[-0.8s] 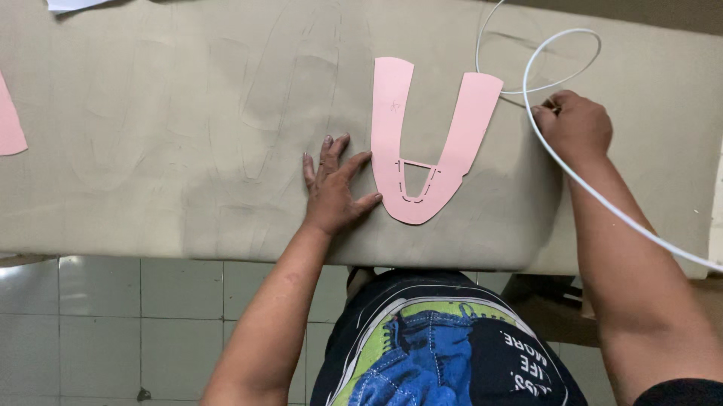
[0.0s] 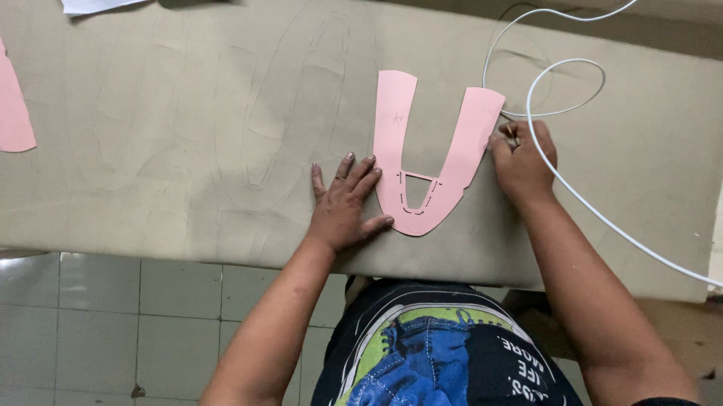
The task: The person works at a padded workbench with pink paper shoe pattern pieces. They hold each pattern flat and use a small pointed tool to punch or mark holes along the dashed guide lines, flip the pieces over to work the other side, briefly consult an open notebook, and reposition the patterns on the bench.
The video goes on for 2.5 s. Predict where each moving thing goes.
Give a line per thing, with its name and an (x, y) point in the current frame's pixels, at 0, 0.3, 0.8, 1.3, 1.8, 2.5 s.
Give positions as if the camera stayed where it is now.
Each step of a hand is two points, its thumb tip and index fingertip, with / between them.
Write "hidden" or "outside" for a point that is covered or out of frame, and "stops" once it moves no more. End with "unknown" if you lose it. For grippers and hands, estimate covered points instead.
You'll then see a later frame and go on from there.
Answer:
thin pointed marking tool: (509, 133) (533, 114) (508, 126) (508, 120) stops
white cable: (542, 114) (548, 116) (609, 144) stops
left hand: (387, 219)/(378, 172) (391, 223)/(390, 178) (391, 224)/(387, 177) (392, 225)/(380, 171) (393, 224)/(379, 167) (404, 237)/(380, 190)
right hand: (495, 136)/(505, 128) (543, 116)/(546, 110) (489, 148)/(503, 110) (484, 149)/(505, 98) (483, 149)/(504, 97) (482, 150)/(506, 91)

